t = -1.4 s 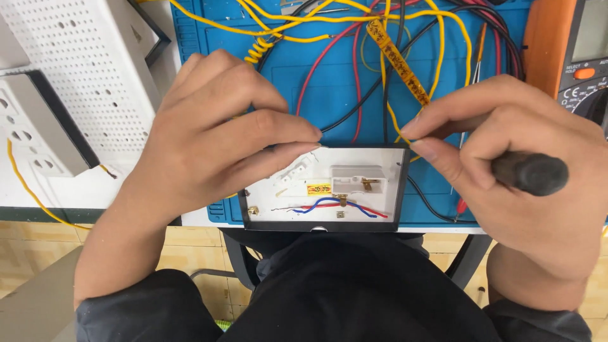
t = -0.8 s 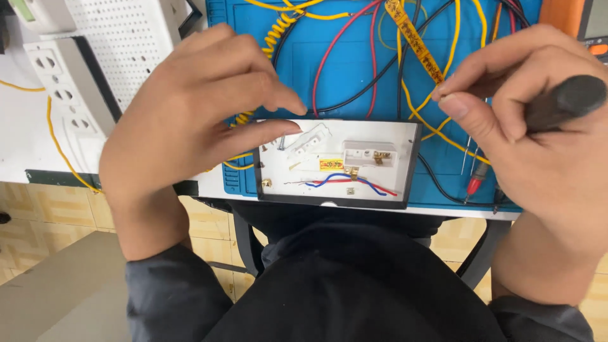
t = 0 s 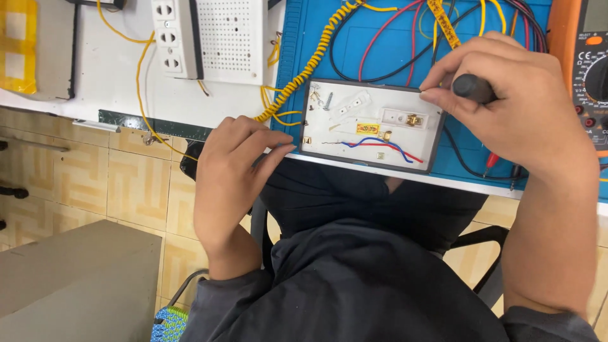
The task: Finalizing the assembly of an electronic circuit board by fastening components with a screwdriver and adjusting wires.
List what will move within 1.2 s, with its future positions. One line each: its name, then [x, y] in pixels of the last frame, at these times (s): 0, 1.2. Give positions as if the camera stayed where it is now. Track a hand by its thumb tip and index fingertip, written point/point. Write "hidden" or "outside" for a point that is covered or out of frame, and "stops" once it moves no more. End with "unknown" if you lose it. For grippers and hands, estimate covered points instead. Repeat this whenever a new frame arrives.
black-handled screwdriver: [473, 88] [581, 184]
left hand: [290, 143]/[285, 140] [398, 182]/[388, 178]
right hand: [424, 95]/[436, 93] [531, 188]/[534, 187]

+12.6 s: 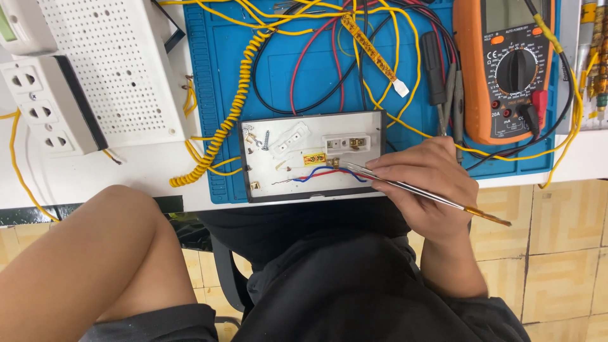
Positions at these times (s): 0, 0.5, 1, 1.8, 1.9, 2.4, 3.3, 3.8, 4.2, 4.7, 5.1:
black-handled screwdriver: [435, 81] [435, 81] [435, 81] [435, 81] [435, 81] [435, 81] [435, 81] [435, 81] [435, 81] [436, 60] [498, 29]
metal tweezers with amber-taped end: [427, 195] [417, 180] [446, 161] [426, 154] [427, 154] [443, 162] [415, 109] stops
small brass terminal clip: [333, 162] [336, 161] [345, 152] [337, 149] stops
tiny metal screw: hidden hidden hidden [294, 171] [294, 171] [294, 171] [294, 171] [294, 171] [296, 174] [340, 142] [353, 132]
right hand: [368, 176]/[374, 172] [366, 166]/[369, 161] [383, 155]/[388, 155] [370, 149]/[373, 148] [370, 149]/[374, 148] [378, 157]/[383, 149] unknown

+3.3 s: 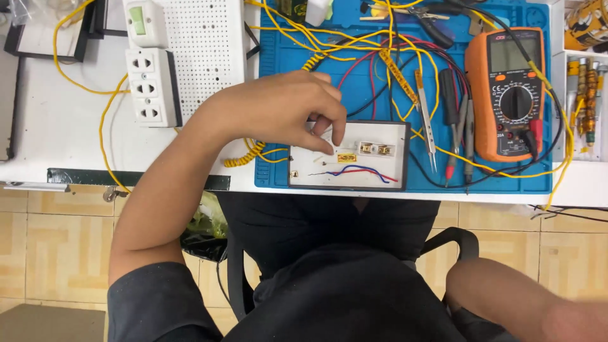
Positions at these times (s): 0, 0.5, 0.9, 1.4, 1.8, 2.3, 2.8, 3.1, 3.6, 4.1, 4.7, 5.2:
black-handled screwdriver: [449, 103] [449, 103] [449, 103] [448, 83] [494, 55] [489, 54] [480, 57] [520, 42] [450, 77] [456, 88] stops
metal tweezers with amber-taped end: [425, 116] [425, 116] [425, 116] [425, 116] [425, 116] [425, 116] [425, 116] [425, 116] [425, 116] [460, 94] [533, 120] [508, 135]
tiny metal screw: [324, 163] [324, 163] [328, 161] [382, 112] [391, 107] [403, 102] [399, 93] [396, 89] [391, 87] [392, 95] [401, 113] [400, 116]
left hand: [331, 158]/[330, 146] [330, 170]/[340, 161] [328, 168]/[327, 163] [380, 116]/[390, 107] [389, 117]/[395, 100] [402, 103]/[403, 98] [395, 95]/[402, 84] [391, 94]/[392, 81] [385, 93]/[382, 83] [392, 107]/[403, 85] [397, 116]/[402, 108] [399, 124]/[400, 106]

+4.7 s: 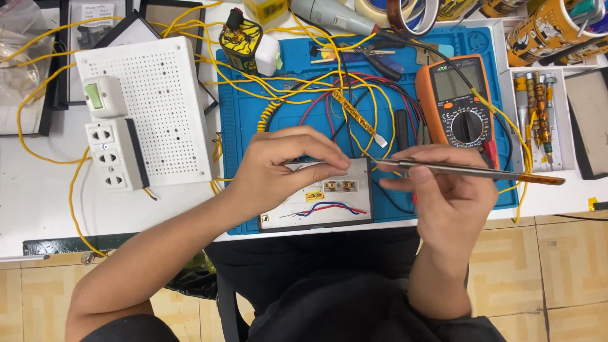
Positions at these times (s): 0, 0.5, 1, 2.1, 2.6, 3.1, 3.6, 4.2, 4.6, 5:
black-handled screwdriver: [402, 133] [402, 133] [402, 133] [402, 133] [402, 133] [402, 133] [402, 133] [400, 132] [433, 147] [367, 176]
metal tweezers with amber-taped end: [465, 171] [440, 192] [437, 205] [412, 183] [394, 182] [392, 189] [474, 169] [379, 123] stops
tiny metal screw: [348, 168] [345, 173] [344, 174] [340, 183] [335, 185] [335, 183] hidden hidden hidden hidden
left hand: [343, 173]/[345, 167] [345, 182]/[341, 168] [344, 183]/[340, 167] [328, 204]/[334, 167] [328, 193]/[318, 174] [326, 193]/[319, 172] [325, 199]/[317, 172] [322, 197]/[313, 174] stops
right hand: [415, 162]/[420, 158] [390, 182]/[398, 173] [388, 190]/[396, 180] [367, 183]/[367, 179] [357, 184]/[358, 180] [351, 189]/[355, 182] [431, 173]/[431, 179] [395, 146]/[410, 133] [410, 153]/[433, 132] [361, 188]/[396, 164]

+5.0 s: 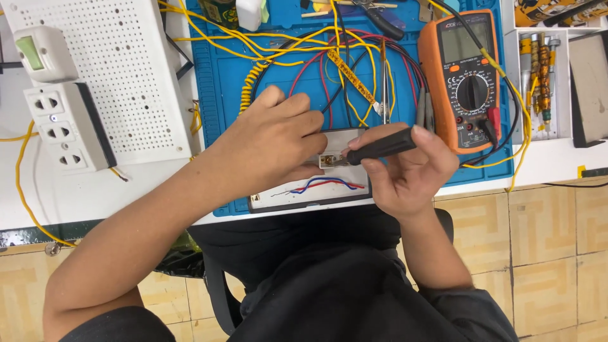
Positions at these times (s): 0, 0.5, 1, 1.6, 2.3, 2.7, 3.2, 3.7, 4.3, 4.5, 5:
black-handled screwdriver: [377, 149] [360, 152] [359, 151] [365, 153] [354, 157] [345, 164] [346, 161] [354, 176] hidden hidden hidden
left hand: [319, 172]/[305, 150] [318, 171]/[306, 149] [319, 170]/[307, 148] [320, 166]/[307, 149] [321, 166]/[306, 151] [322, 165]/[306, 150] [322, 168]/[311, 147] [341, 208]/[335, 146] [351, 176]/[364, 167] [361, 171]/[352, 145] [371, 183]/[352, 141]
right hand: [366, 162]/[414, 134] [353, 163]/[390, 145] [357, 160]/[391, 144] [361, 162]/[396, 149] [350, 164]/[382, 157] [361, 181]/[359, 169] [342, 172]/[370, 165] [383, 201]/[362, 167] [345, 175]/[347, 179] [361, 195]/[361, 184] [366, 193]/[349, 188]

